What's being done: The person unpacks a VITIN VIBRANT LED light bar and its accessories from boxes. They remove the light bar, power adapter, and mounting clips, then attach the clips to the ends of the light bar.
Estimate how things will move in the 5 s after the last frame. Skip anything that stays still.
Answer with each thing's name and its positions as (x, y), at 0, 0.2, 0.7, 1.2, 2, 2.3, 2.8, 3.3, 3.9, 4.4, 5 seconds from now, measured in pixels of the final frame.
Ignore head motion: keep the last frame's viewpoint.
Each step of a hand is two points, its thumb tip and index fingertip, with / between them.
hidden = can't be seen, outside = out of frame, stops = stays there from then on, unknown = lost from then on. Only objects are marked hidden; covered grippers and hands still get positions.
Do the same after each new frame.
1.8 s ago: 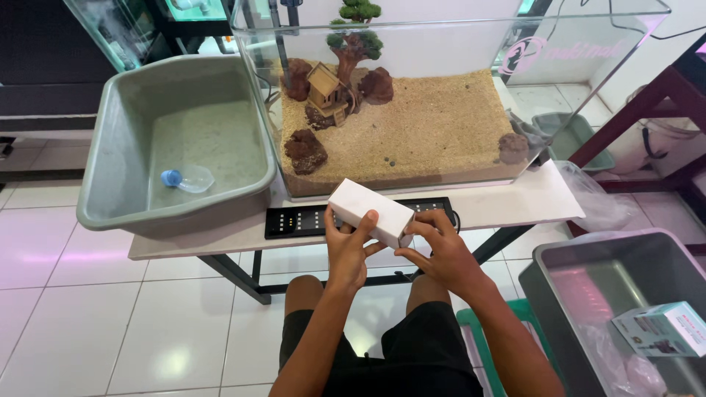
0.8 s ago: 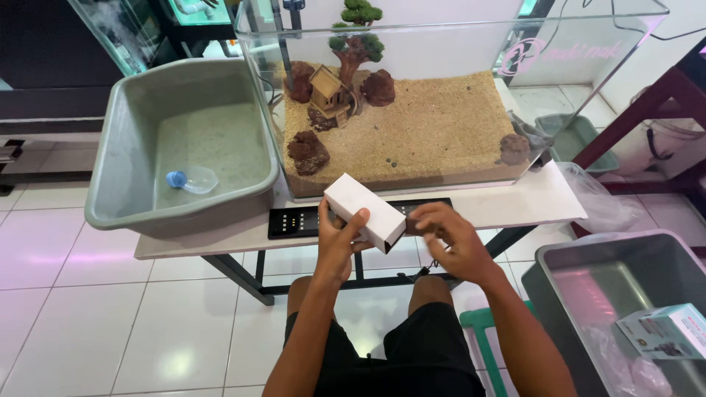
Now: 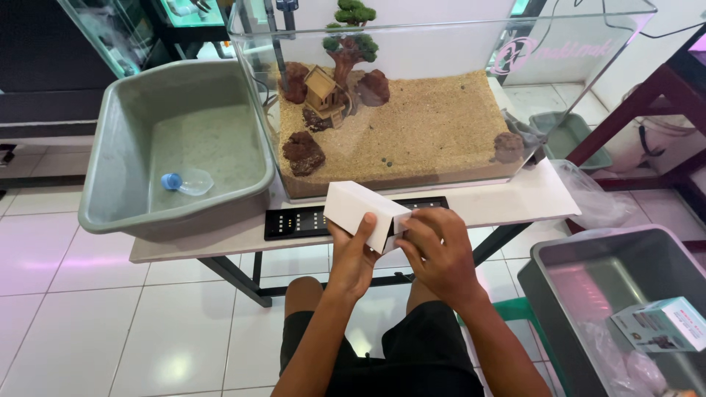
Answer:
small white cardboard box: (364, 214) (363, 214) (364, 216) (366, 208) (338, 209) (331, 214) (341, 219) (328, 218) (329, 218) (296, 218) (313, 226)
black mounting clip with wire legs: hidden hidden hidden hidden hidden hidden hidden (394, 239) (389, 236) (428, 213) (418, 194)
left hand: (369, 210)/(344, 202) (376, 212)/(335, 203) (376, 212)/(324, 199) (341, 208)/(338, 196) (327, 214)/(298, 214) (322, 220)/(281, 220) (343, 231)/(285, 217) (326, 231)/(271, 225) (332, 224)/(276, 231) (296, 222)/(248, 239) (298, 231)/(265, 238)
right hand: (397, 238)/(404, 221) (397, 238)/(404, 220) (421, 223)/(410, 215) (413, 229)/(409, 224) (357, 277)/(361, 251) (387, 247)/(377, 234) (385, 241)/(379, 240) (407, 239)/(400, 233) (386, 254)/(395, 222) (422, 230)/(433, 200) (414, 208)/(417, 187)

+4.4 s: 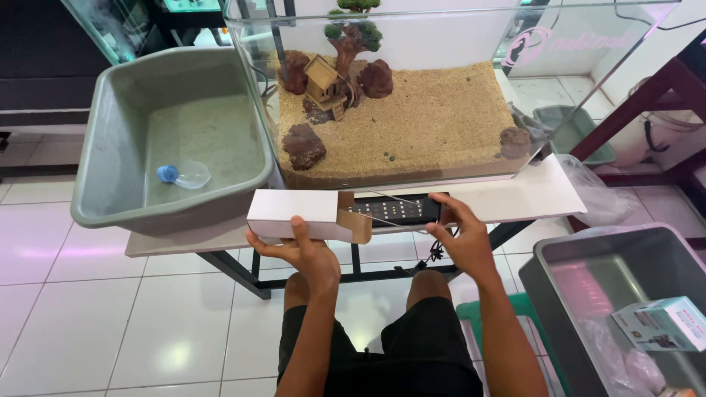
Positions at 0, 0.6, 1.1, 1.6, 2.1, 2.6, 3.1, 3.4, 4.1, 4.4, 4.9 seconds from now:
small white cardboard box: (296, 214) (313, 222) (329, 219) (328, 229) (324, 231) (287, 226) (328, 254) (333, 258) (295, 245) (288, 248) (295, 245)
black mounting clip with wire legs: (431, 210) (421, 190) stops
black mounting clip with wire legs: hidden hidden hidden hidden hidden (349, 246) (364, 236) (362, 239) (339, 214) (315, 205) (314, 195)
left hand: (296, 218)/(245, 235) (297, 226)/(263, 234) (318, 230)/(275, 220) (323, 246)/(271, 219) (325, 249)/(268, 220) (286, 237)/(240, 229) (296, 244)/(328, 211) (300, 248)/(342, 219) (269, 247)/(298, 221) (261, 253)/(282, 232) (267, 248)/(291, 230)
right hand: (426, 228)/(437, 196) (417, 204)/(420, 183) (369, 250)/(370, 241) (358, 267)/(349, 261) (357, 281)/(359, 268) (413, 267)/(408, 272) (444, 242)/(436, 245) (413, 235)/(411, 233) (361, 231)/(362, 202) (348, 227)/(343, 201) (346, 227)/(345, 209)

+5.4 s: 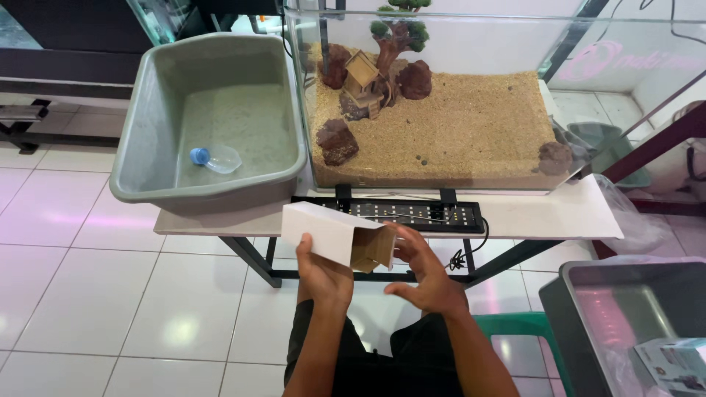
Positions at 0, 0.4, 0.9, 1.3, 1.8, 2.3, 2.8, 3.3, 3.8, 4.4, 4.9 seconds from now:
small white cardboard box: (331, 233) (349, 236) (359, 236) (361, 232) (369, 235) (358, 231) (363, 237) (377, 234) (483, 234) (640, 291) outside
left hand: (300, 231)/(315, 217) (327, 233)/(314, 223) (334, 233)/(348, 220) (341, 231)/(334, 229) (353, 235)/(337, 229) (345, 234)/(319, 228) (358, 247)/(309, 233) (378, 249)/(325, 233) (468, 243)/(428, 213) (609, 278)/(597, 245) outside/(704, 335)
right hand: (382, 284)/(391, 228) (403, 271)/(422, 226) (418, 264)/(452, 221) (406, 275)/(402, 243) (411, 257)/(426, 229) (422, 260)/(436, 228) (410, 262)/(427, 231) (412, 265)/(428, 238) (523, 260)/(544, 240) (678, 340)/outside outside

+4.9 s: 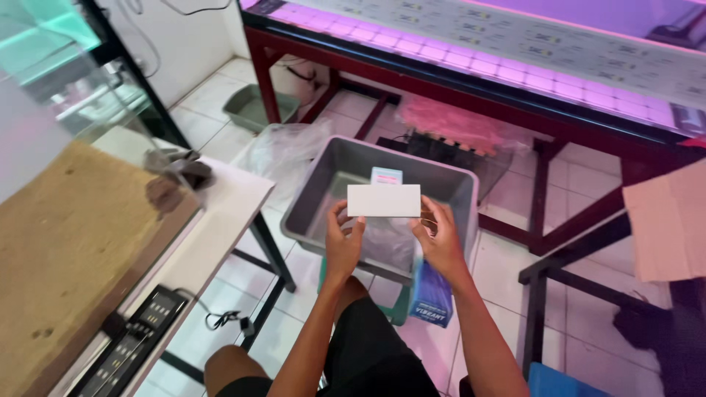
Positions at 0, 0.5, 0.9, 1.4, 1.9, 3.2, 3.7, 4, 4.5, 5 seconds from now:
small white cardboard box: (384, 201) (425, 210) (424, 205) (424, 199) (424, 199) hidden hidden hidden hidden hidden
black LED light bar: (116, 364) (116, 364) (116, 364) (116, 364) (116, 364) (116, 364) (116, 364) (116, 364) (116, 364) outside
left hand: (363, 219)/(345, 201) (412, 216)/(398, 202) (421, 215)/(405, 202) (421, 203)/(416, 191) (300, 252)/(324, 226) outside outside outside outside outside
right hand: (413, 222)/(425, 197) (428, 225)/(441, 215) (430, 224)/(447, 205) (413, 219)/(417, 195) (343, 309)/(327, 259) (88, 392)/(57, 372) (120, 380)/(70, 359) outside outside/(64, 390) outside/(68, 386)

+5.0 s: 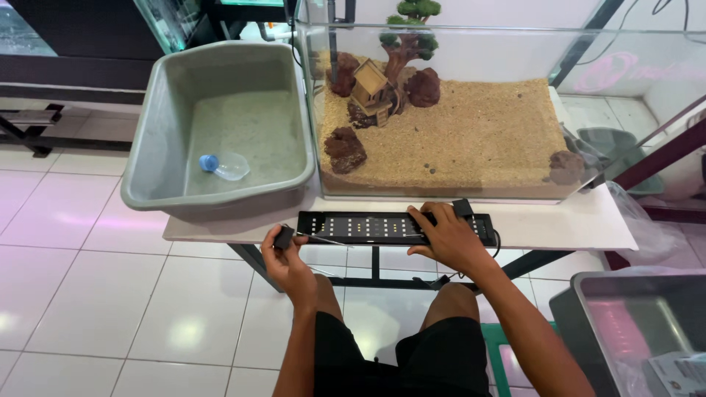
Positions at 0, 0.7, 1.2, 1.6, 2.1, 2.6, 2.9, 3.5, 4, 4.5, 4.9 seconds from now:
black LED light bar: (395, 228) (398, 226) (396, 223) (394, 227) (394, 221) (387, 226) (381, 233) (369, 248) (391, 236) (423, 220) (450, 251)
black mounting clip with wire legs: (462, 207) (466, 209) (470, 209) (470, 211) (468, 212) (478, 205) (494, 205) (489, 207) stops
black mounting clip with wire legs: (285, 237) (287, 251) (346, 253) (357, 262) (359, 246) (351, 253) (343, 262) (325, 279) (350, 266) (350, 252) (278, 229)
left hand: (288, 242)/(277, 228) (295, 254)/(281, 242) (355, 250)/(336, 242) (362, 244)/(349, 234) (371, 230)/(355, 225) (363, 238)/(348, 236) (357, 244)/(341, 240) (340, 257)/(329, 256) (366, 242)/(350, 236) (357, 243)/(360, 238) (270, 250)/(271, 219)
right hand: (408, 250)/(410, 209) (409, 253)/(410, 211) (411, 249)/(411, 205) (412, 252)/(410, 207) (411, 249)/(412, 209) (428, 237)/(436, 232) (438, 219)/(449, 214) (442, 230)/(439, 225) (407, 285)/(388, 227) (440, 250)/(427, 206) (462, 267)/(456, 230)

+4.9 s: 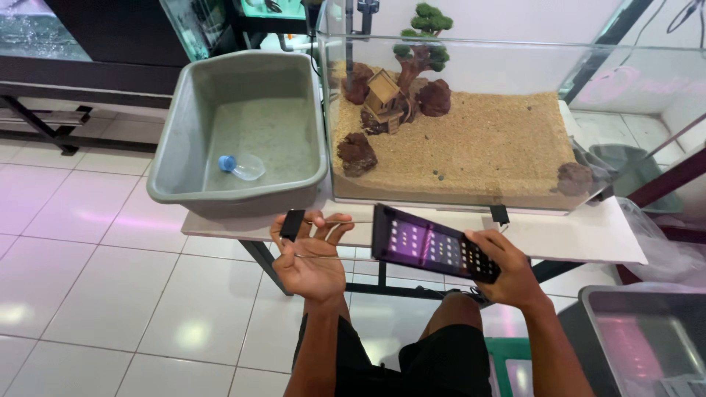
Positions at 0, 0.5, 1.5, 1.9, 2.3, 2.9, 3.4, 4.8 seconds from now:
black LED light bar: (458, 254) (455, 272) (450, 267) (439, 262) (433, 258) (435, 257) (434, 248) (429, 248)
black mounting clip with wire legs: (292, 225) (302, 215) (310, 226) (308, 211) (350, 220) (359, 217) (357, 198) (312, 193)
left hand: (285, 243)/(287, 214) (280, 250)/(286, 215) (287, 264)/(284, 223) (280, 249)/(284, 202) (309, 257)/(325, 211) (326, 253)/(342, 209) (322, 230)/(338, 192) (328, 236)/(295, 215)
right hand: (470, 270)/(465, 232) (465, 289)/(462, 251) (459, 283)/(456, 249) (449, 281)/(446, 243) (442, 277)/(440, 239) (443, 275)/(442, 237) (444, 270)/(443, 230) (441, 267)/(433, 231)

